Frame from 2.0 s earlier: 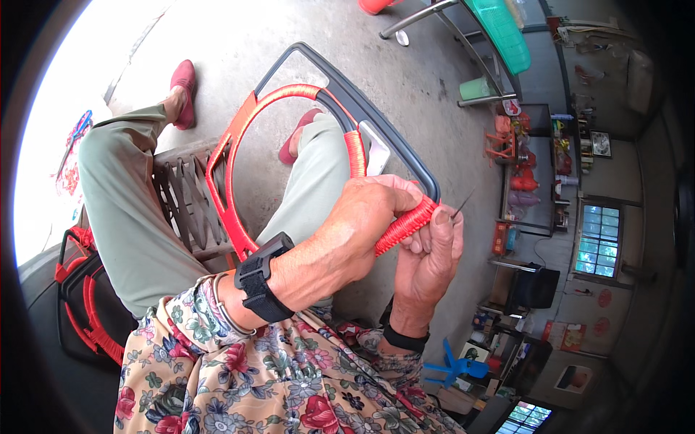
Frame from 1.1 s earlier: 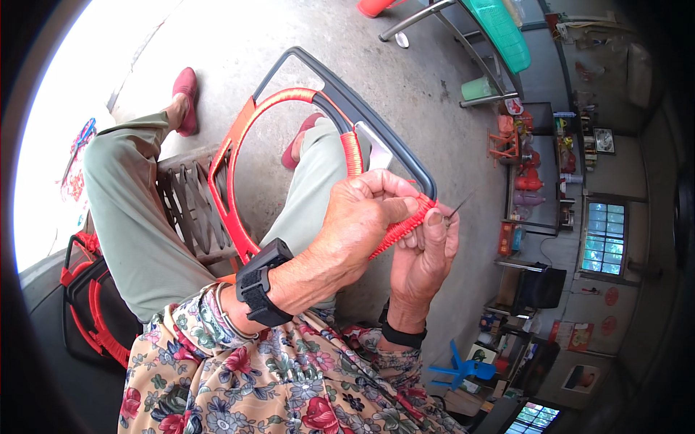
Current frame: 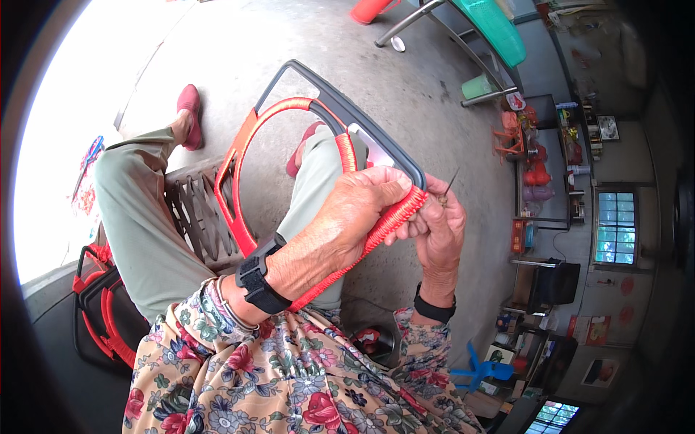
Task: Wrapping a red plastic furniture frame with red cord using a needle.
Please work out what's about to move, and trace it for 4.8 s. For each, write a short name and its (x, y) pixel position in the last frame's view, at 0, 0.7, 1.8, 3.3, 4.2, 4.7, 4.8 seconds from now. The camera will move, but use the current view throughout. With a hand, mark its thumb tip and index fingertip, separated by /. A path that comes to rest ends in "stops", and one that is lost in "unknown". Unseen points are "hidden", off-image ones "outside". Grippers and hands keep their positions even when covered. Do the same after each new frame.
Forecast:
black plastic frame wrapped in red cord: (346, 152) (340, 153) (161, 214) (151, 293) (133, 236) stops
wooden-handled needle: (445, 194) (461, 229) (266, 146) (111, 251) (129, 279) stops
red cord: (419, 197) (438, 228) (167, 149) (93, 276) stops
left hand: (404, 176)/(411, 195) (415, 204)/(421, 208) (99, 156)/(122, 127) (83, 287)/(103, 280) (76, 296)/(94, 280) (76, 304)/(93, 289) (76, 304)/(94, 290)
right hand: (428, 196)/(420, 181) (444, 237)/(447, 250) (218, 177)/(209, 177) (102, 275)/(115, 257) (124, 283)/(122, 275) (127, 289)/(122, 279) (127, 290)/(122, 280)

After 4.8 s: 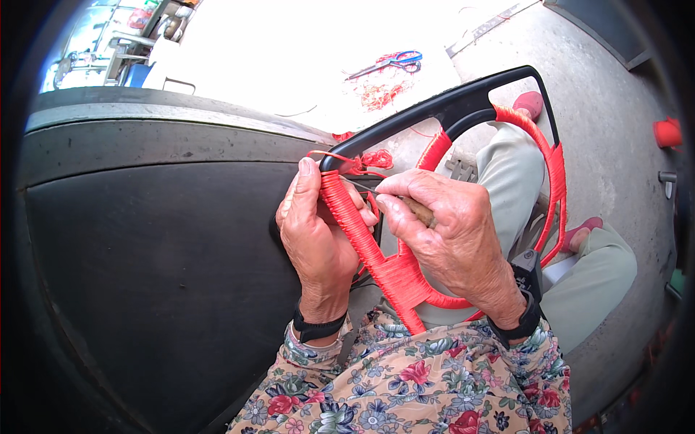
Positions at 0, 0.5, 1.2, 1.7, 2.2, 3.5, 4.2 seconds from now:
black plastic frame wrapped in red cord: (429, 162) (429, 158) (425, 156) (424, 158) (422, 159) (424, 158) (398, 246)
wooden-handled needle: (402, 201) (389, 198) (390, 200) (388, 202) (386, 203) (354, 195) (348, 200)
red cord: (345, 159) (340, 164) (339, 170) (340, 171) (338, 171) (337, 174) (328, 183)
left hand: (298, 163)/(337, 168) (292, 171)/(337, 176) (286, 174)/(334, 182) (287, 176)/(334, 182) (283, 177)/(335, 182) (280, 182)/(332, 184) (279, 192)/(328, 184)
right hand: (393, 204)/(392, 190) (392, 201)/(390, 186) (392, 204)/(389, 191) (391, 205)/(388, 193) (390, 208)/(386, 197) (377, 214)/(384, 204) (385, 206)/(387, 199)

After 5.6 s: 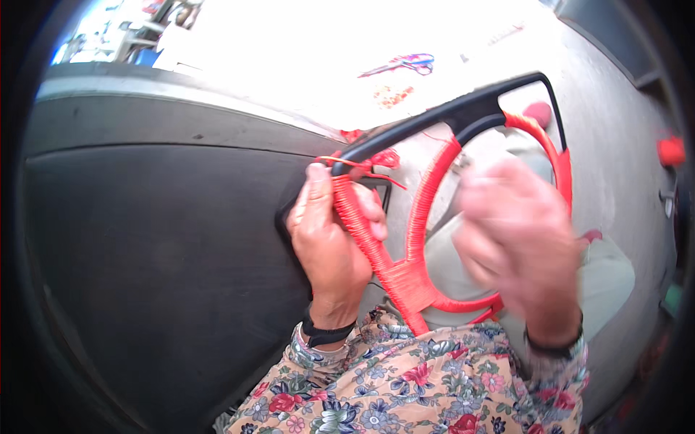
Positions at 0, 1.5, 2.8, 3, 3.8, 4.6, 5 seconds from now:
black plastic frame wrapped in red cord: (421, 206) (440, 187) (641, 339) (632, 336) (615, 350) (607, 352) (607, 349)
wooden-handled needle: hidden hidden (617, 398) (608, 401) outside (592, 418) (593, 416)
red cord: (364, 168) (397, 144) (611, 388) (600, 397) (586, 421) (579, 412) (586, 396)
left hand: (306, 169)/(355, 172) (391, 142)/(389, 145) (607, 396)/(618, 380) (597, 402)/(607, 388) (597, 397)/(583, 408) (575, 414)/(586, 408) (568, 403)/(577, 402)
right hand: (478, 185)/(469, 190) (528, 288)/(522, 292) (614, 394)/(631, 360) (604, 393)/(612, 371) outside/(586, 425) (591, 411)/(583, 409) (590, 409)/(581, 408)

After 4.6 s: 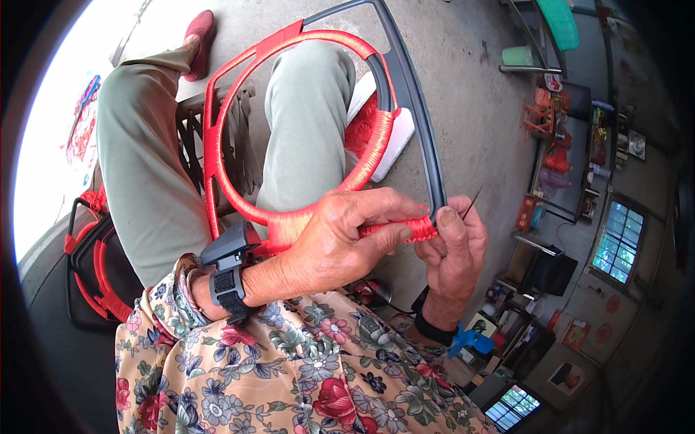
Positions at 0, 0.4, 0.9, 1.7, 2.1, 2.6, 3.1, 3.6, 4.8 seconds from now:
black plastic frame wrapped in red cord: (377, 143) (370, 142) (368, 146) (361, 143) (385, 149) (378, 146) (372, 148) (377, 153) (374, 154)
wooden-handled needle: (467, 210) (463, 209) (458, 214) (450, 211) (459, 220) (448, 220) (432, 221) (412, 266) (395, 286)
red cord: (426, 225) (408, 204) (406, 207) (404, 208) (417, 233) (407, 232) (397, 230) stops
left hand: (412, 234)/(424, 216) (386, 231)/(400, 220) (380, 231)/(399, 222) (388, 215)/(392, 220) (409, 231)/(413, 235) (397, 233)/(398, 236) (389, 229)/(390, 228) stops
right hand: (448, 208)/(440, 211) (440, 209)/(432, 215) (435, 214)/(427, 218) (427, 209)/(418, 211) (437, 221)/(430, 223) (422, 220)/(420, 222) (429, 226)/(422, 223) (409, 265)/(409, 257) (401, 266)/(391, 260)

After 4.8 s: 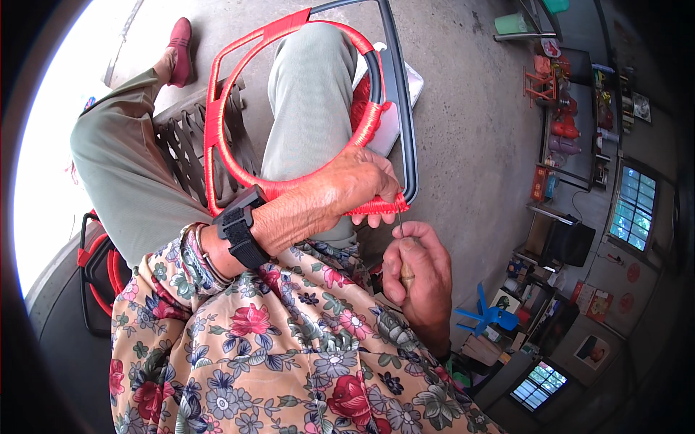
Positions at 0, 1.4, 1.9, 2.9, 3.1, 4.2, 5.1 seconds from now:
black plastic frame wrapped in red cord: (367, 127) (353, 126) (354, 127) (365, 128) (362, 126) (364, 130) (368, 133)
wooden-handled needle: (405, 260) (379, 251) (378, 248) (382, 253) (381, 259) (387, 254) (392, 258)
red cord: (401, 202) (384, 199) (384, 198) (392, 204) (388, 201) (390, 204) (393, 207)
left hand: (393, 199)/(396, 199) (376, 196)/(377, 194) (377, 194)/(376, 194) (385, 193)/(384, 199) (378, 192)/(380, 196) (386, 195)/(386, 198) (384, 193)/(387, 202)
right hand: (408, 239)/(398, 234) (387, 229)/(377, 224) (387, 227)/(377, 221) (390, 232)/(382, 225) (387, 240)/(380, 235) (391, 234)/(383, 232) (396, 238)/(389, 234)

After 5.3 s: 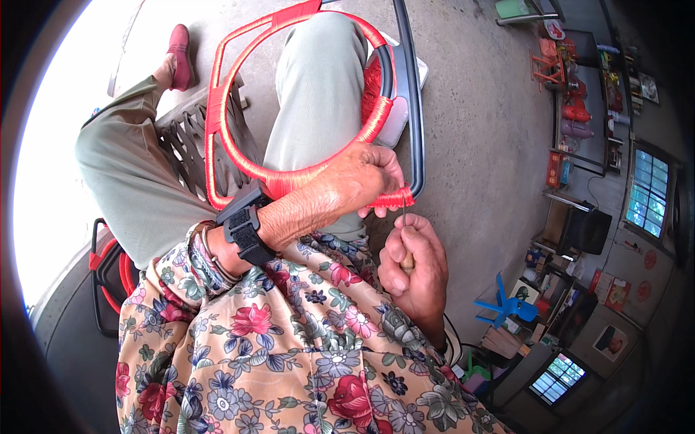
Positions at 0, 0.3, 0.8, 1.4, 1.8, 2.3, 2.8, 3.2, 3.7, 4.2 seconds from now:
wooden-handled needle: (406, 250) (411, 233) (412, 223) (410, 249) (412, 254) (408, 255) (405, 262) (409, 260) (405, 273) (413, 261)
left hand: (395, 182)/(396, 191) (397, 183)/(397, 192) (400, 187)/(407, 192) (394, 193)/(403, 192) (395, 195)/(403, 196) (392, 196)/(400, 198) stops
right hand: (410, 227)/(401, 225) (416, 225)/(407, 222) (420, 226)/(411, 224) (415, 234)/(405, 230) (415, 238)/(408, 233) (411, 237)/(403, 233) (407, 240)/(401, 234) (410, 242)/(405, 234) (408, 258)/(399, 253) (416, 240)/(406, 237)

